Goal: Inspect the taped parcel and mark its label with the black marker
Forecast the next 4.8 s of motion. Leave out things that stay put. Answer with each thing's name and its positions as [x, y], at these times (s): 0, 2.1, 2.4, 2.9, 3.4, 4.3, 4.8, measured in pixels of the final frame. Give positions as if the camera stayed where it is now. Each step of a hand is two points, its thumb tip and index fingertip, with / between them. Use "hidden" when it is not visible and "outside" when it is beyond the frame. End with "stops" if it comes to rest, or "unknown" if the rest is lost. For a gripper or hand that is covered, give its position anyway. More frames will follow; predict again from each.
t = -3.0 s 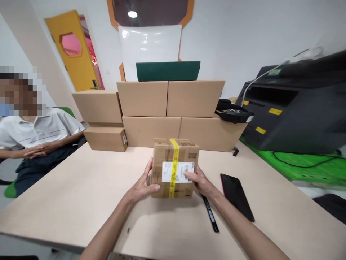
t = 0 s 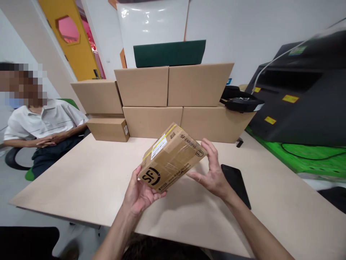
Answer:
small cardboard parcel with yellow tape and white label: [172, 158] [175, 167] [169, 161] [171, 153] [171, 154] [171, 156] [179, 154]
left hand: [144, 167]/[157, 171] [133, 160]/[143, 149] [140, 151]/[147, 147] [151, 155]/[148, 140] [150, 158]/[149, 143] [145, 155]/[148, 146] [155, 171]/[154, 151]

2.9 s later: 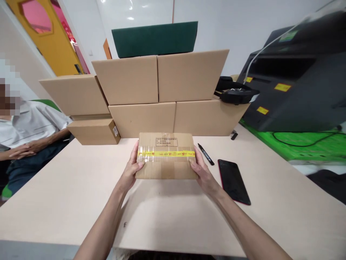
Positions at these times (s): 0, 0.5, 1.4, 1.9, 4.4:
small cardboard parcel with yellow tape and white label: [166, 155] [165, 157] [166, 158] [175, 155] [172, 156]
left hand: [143, 161]/[139, 142] [143, 163]/[141, 146] [137, 161]/[140, 149] [149, 177]/[147, 155] [151, 166]/[155, 156]
right hand: [192, 161]/[190, 144] [185, 168]/[190, 146] [191, 176]/[197, 155] [204, 157]/[200, 151] [191, 167]/[189, 154]

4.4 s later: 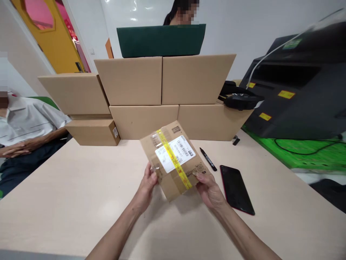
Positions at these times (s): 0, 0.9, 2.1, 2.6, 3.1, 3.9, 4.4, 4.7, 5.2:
small cardboard parcel with yellow tape and white label: [174, 160] [175, 164] [172, 166] [156, 154] [156, 163] [158, 163] [151, 154] [153, 163] [158, 178]
left hand: [153, 171]/[156, 160] [137, 165]/[146, 156] [143, 164]/[144, 156] [140, 173]/[144, 157] [122, 167]/[144, 157] [137, 169]/[143, 163] [153, 189]/[124, 155] unknown
right hand: [194, 173]/[192, 159] [198, 170]/[193, 162] [195, 159]/[188, 161] [173, 175]/[177, 156] [176, 189]/[190, 163] [179, 186]/[168, 196] [201, 162]/[199, 143] [205, 156]/[200, 146] [200, 163]/[203, 159]

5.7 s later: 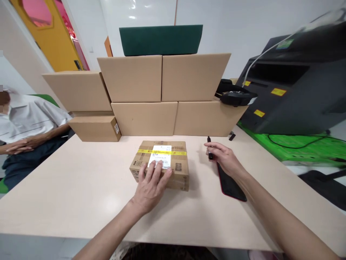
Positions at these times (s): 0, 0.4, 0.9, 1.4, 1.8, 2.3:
small cardboard parcel with yellow tape and white label: [161, 164] [174, 163] [174, 161] stops
black marker: [210, 148] [234, 149] [208, 158] [192, 159] [211, 151] [202, 165]
left hand: [161, 180]/[170, 170] [179, 182]/[186, 171] [161, 177]/[164, 167] [162, 178]/[164, 170] [161, 178]/[164, 169] [167, 189]/[173, 178]
right hand: [209, 147]/[204, 146] [225, 154]/[228, 146] [201, 156]/[203, 161] [185, 157]/[189, 164] [204, 152]/[200, 149] [217, 166]/[212, 158]

